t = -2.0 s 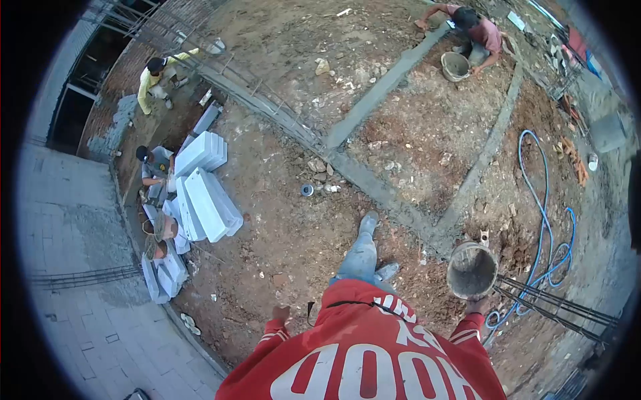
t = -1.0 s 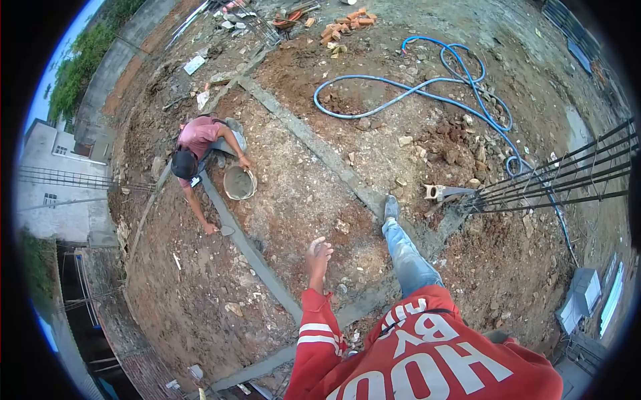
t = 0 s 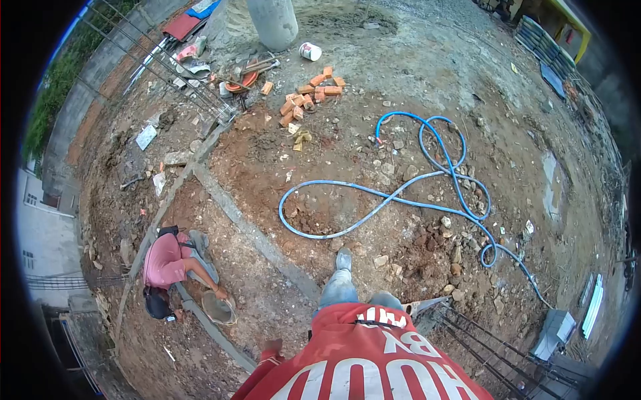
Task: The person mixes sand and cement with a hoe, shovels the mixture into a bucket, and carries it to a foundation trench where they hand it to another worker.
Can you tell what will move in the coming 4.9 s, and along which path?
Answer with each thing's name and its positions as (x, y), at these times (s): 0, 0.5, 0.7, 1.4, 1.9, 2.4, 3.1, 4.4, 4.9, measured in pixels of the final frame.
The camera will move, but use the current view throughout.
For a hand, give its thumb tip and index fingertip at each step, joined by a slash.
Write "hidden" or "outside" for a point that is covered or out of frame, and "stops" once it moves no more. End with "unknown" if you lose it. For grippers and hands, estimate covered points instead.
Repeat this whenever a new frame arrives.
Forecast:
cement-stained bucket with wire handle: (424, 324) (415, 260) (426, 222) (444, 104) (430, 60) (418, 32) outside (332, 35) (332, 35)
hoe with wooden handle: hidden hidden (371, 18) (371, 18) (371, 18) (371, 18) (371, 18) (361, 11) (330, 10)
left hand: (284, 334)/(280, 333) (366, 91)/(366, 89) (358, 93)/(357, 92) (350, 108)/(344, 114) outside (350, 34)/(348, 39) outside outside/(353, 1) outside
right hand: (424, 316)/(425, 319) (409, 255)/(411, 261) (429, 213)/(431, 222) (441, 79)/(442, 88) (422, 45)/(424, 52) (408, 15)/(412, 18) outside outside outside

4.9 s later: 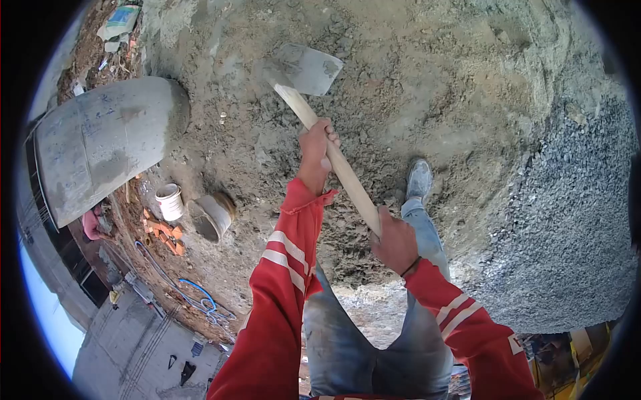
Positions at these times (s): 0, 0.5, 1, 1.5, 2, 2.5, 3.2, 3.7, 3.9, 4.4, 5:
hoe with wooden handle: (320, 135) (324, 97) (355, 205) (266, 191) (335, 241) (253, 153) (334, 244) (221, 166) (259, 187) (334, 252) (273, 140)
left hand: (327, 117)/(327, 118) (333, 109)/(326, 110) (348, 217)/(346, 221) (250, 202)/(250, 205) (327, 245)/(325, 248) (241, 151)/(243, 154) (319, 252)/(316, 252) (222, 165)/(220, 170) (248, 189)/(242, 190) (325, 261)/(321, 261) (272, 146)/(261, 145)
right hand: (375, 231)/(382, 211) (343, 177)/(348, 163) (338, 312)/(348, 303) (311, 278)/(312, 267) (354, 321)/(358, 314) (285, 229)/(285, 218) (346, 326)/(349, 320) (244, 221)/(246, 213) (272, 254)/(276, 244) (344, 333)/(349, 324) (278, 220)/(284, 215)

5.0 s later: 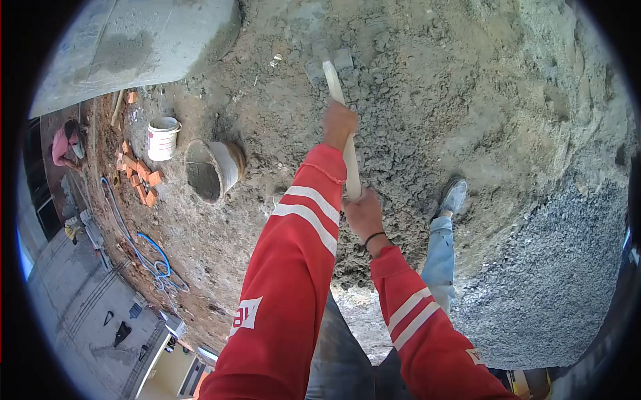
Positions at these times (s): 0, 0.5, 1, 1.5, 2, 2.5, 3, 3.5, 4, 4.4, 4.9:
hoe with wooden handle: (340, 107) (353, 234) (399, 31) (383, 124) (370, 243) (443, 68) (400, 180) (382, 205) (389, 149) (374, 257) (320, 169)
left hand: (349, 111)/(334, 106) (365, 237)/(354, 233) (419, 52)/(400, 48) (389, 128)/(372, 121) (383, 243)/(370, 242) (444, 90)/(432, 78) (405, 184)/(398, 178) (400, 211)/(391, 209) (395, 146)/(380, 139) (384, 242)/(381, 243) (332, 154)/(326, 156)
right hand: (345, 198)/(350, 194) (370, 337)/(373, 330) (421, 83)/(425, 73) (399, 219)/(409, 207) (396, 345)/(403, 336) (448, 132)/(453, 125) (403, 281)/(413, 268) (401, 318)/(407, 307) (380, 248)/(382, 244) (409, 354)/(412, 343) (381, 278)/(383, 265)

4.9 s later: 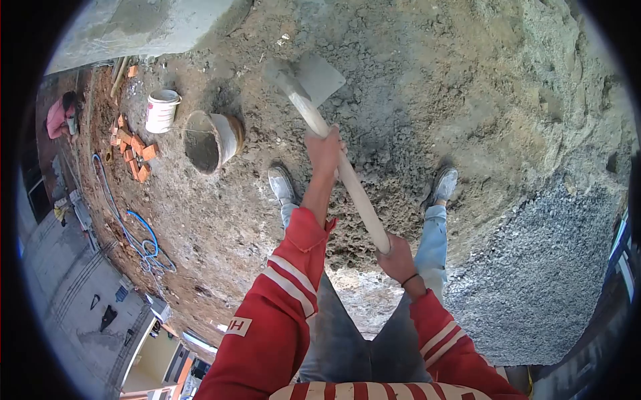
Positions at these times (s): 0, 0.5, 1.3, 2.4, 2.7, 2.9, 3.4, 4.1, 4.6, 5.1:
hoe with wooden handle: (324, 136) (358, 209) (369, 79) (377, 211) (389, 99) (399, 121) (384, 216) (248, 141) (351, 223) (338, 230)
left hand: (338, 123)/(332, 124) (370, 207)/(363, 206) (375, 79)/(355, 67) (383, 191)/(381, 195) (391, 84)/(386, 85) (400, 110)/(391, 109) (390, 209)/(387, 211) (256, 116)/(249, 117) (364, 217)/(362, 219) (330, 210)/(331, 216)
right hand: (378, 247)/(379, 235) (384, 310)/(387, 303) (372, 156)/(374, 153) (441, 296)/(444, 290) (408, 191)/(412, 180) (406, 208)/(410, 201) (397, 300)/(402, 293) (346, 241)/(350, 225) (373, 307)/(379, 302) (457, 246)/(453, 235)

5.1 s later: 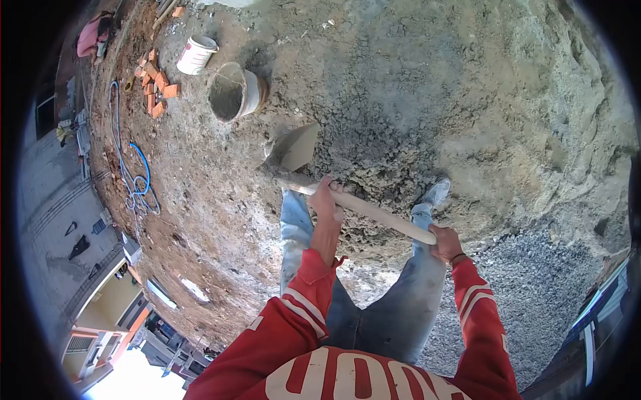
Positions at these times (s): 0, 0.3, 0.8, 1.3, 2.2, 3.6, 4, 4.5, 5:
cement-stained bucket with wire handle: (236, 92) (236, 92) (236, 92) (236, 92) (236, 92) (236, 92) (236, 92) (232, 102) (235, 181)
hoe with wooden handle: (330, 194) (304, 156) (305, 173) (271, 116) (294, 133) (334, 192) (320, 172) (342, 170) (341, 173)
left hand: (329, 173)/(329, 178) (312, 138)/(311, 143) (309, 166)/(306, 166) (282, 106)/(277, 108) (304, 129)/(300, 130) (343, 184)/(340, 187) (288, 144)/(294, 149) (227, 121)/(229, 124) (247, 194)/(259, 196)
right hand: (432, 242)/(430, 231) (358, 243)/(359, 231) (325, 257)/(326, 252) (290, 183)/(294, 175) (333, 228)/(336, 218) (339, 270)/(343, 263) (330, 260)/(333, 255) (333, 262)/(337, 263) (337, 261)/(341, 262)

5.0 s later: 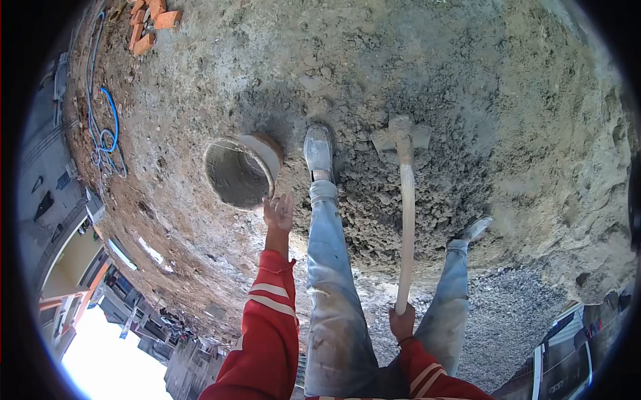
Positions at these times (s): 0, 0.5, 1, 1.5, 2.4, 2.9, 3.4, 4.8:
hoe with wooden handle: (408, 195) (383, 194) (285, 74) (361, 190) (397, 95) (419, 216) (422, 220) (469, 104)
left hand: (263, 195)/(276, 196) (399, 180)/(390, 190) (295, 55)/(293, 63) (371, 175)/(366, 179) (396, 86)/(380, 83) (413, 205)/(408, 209) (417, 203)/(412, 209) (404, 225)/(396, 210)
right hand: (390, 307)/(395, 309) (396, 286)/(397, 279) (328, 184)/(329, 171) (397, 295)/(401, 281) (413, 215)/(414, 204) (421, 306)/(420, 297) (415, 306)/(415, 299) (465, 193)/(475, 184)

